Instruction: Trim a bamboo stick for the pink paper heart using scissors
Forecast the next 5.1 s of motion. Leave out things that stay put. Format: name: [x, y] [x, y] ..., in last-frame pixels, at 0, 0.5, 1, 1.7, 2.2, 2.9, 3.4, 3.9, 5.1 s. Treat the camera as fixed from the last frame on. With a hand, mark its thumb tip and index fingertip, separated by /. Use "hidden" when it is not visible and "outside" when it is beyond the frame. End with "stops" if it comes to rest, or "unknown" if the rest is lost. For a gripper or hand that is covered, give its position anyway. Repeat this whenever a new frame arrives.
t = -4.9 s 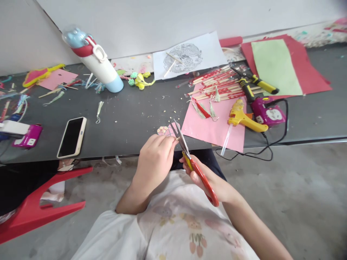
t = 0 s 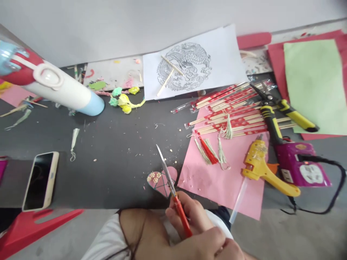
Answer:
scissors with red and yellow handles: [175, 195] [179, 204] [190, 203] [214, 187] [217, 188] [220, 187] [213, 196] [206, 194] [205, 183]
right hand: [165, 210]/[175, 213] [167, 228]/[177, 229] [183, 218]/[187, 227] [204, 204]/[206, 208] [208, 206]/[210, 211] [212, 205]/[214, 212] [205, 214]/[207, 219] [198, 213]/[198, 213] [196, 198]/[198, 205]

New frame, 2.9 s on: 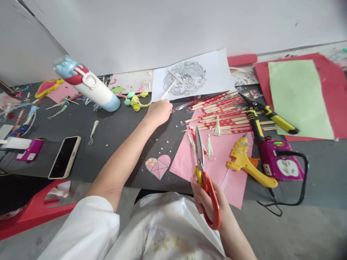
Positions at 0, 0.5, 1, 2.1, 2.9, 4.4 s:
scissors with red and yellow handles: [201, 168] [194, 174] [187, 169] [188, 162] [187, 186] [177, 215]
short bamboo stick: hidden hidden hidden hidden [153, 158] [150, 194]
left hand: [169, 111]/[170, 114] [172, 132]/[173, 136] [146, 92]/[148, 95] unknown
right hand: [192, 180]/[195, 188] [185, 184]/[188, 192] [178, 179]/[181, 186] [179, 170]/[182, 181] [174, 204]/[179, 195] [168, 249]/[181, 236]

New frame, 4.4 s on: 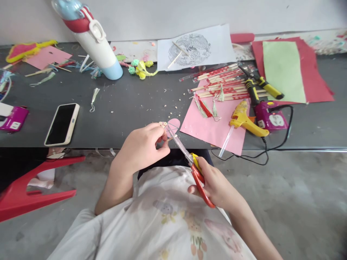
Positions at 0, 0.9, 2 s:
short bamboo stick: [169, 139] [176, 132] [178, 134]
left hand: [162, 143]/[163, 143] [173, 136]/[171, 144] [176, 139]/[181, 142]
right hand: [185, 185]/[196, 173] [187, 173]/[192, 166] [190, 180]/[193, 168]

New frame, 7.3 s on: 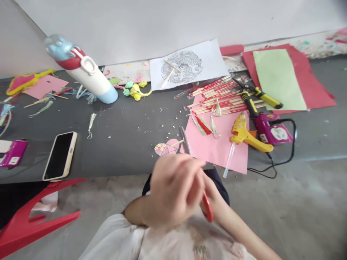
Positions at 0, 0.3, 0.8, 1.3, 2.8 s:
scissors with red and yellow handles: [190, 159] [197, 175] [201, 185] [202, 185] [199, 181]
short bamboo stick: [178, 143] [175, 157] hidden hidden hidden
left hand: [197, 175]/[205, 165] [179, 164]/[179, 157] [178, 178]/[178, 188] [180, 182]/[182, 186] [179, 174]/[182, 179]
right hand: [184, 181]/[185, 180] [192, 192]/[195, 181] [194, 209]/[203, 191] [195, 213]/[205, 195] [193, 200]/[200, 182]

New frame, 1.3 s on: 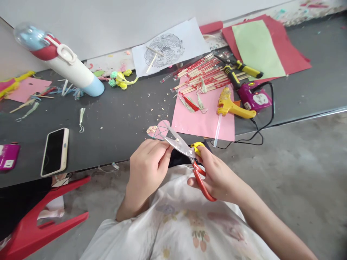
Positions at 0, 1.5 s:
right hand: [187, 178]/[195, 160] [184, 167]/[190, 153]

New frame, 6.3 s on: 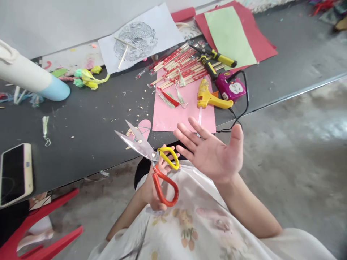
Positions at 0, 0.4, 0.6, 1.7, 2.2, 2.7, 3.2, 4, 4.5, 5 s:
scissors with red and yellow handles: [153, 156] [154, 154] [154, 153] [151, 145] [148, 143] [151, 148] [153, 150] [172, 149] [173, 154] [174, 156]
short bamboo stick: [128, 148] [128, 148] [128, 148] hidden hidden hidden hidden [144, 139] [145, 149] [146, 149]
left hand: [163, 215]/[160, 145] [161, 217]/[162, 148] [160, 218]/[164, 147] [149, 205]/[162, 143] [147, 204]/[159, 141] unknown
right hand: [237, 121]/[194, 119] [244, 121]/[191, 116] [236, 121]/[184, 116] [180, 126]/[181, 117] [162, 175]/[169, 163] [160, 177]/[169, 171] [163, 178]/[173, 174] [183, 175]/[183, 167] [184, 182]/[185, 166] [184, 189]/[181, 163]

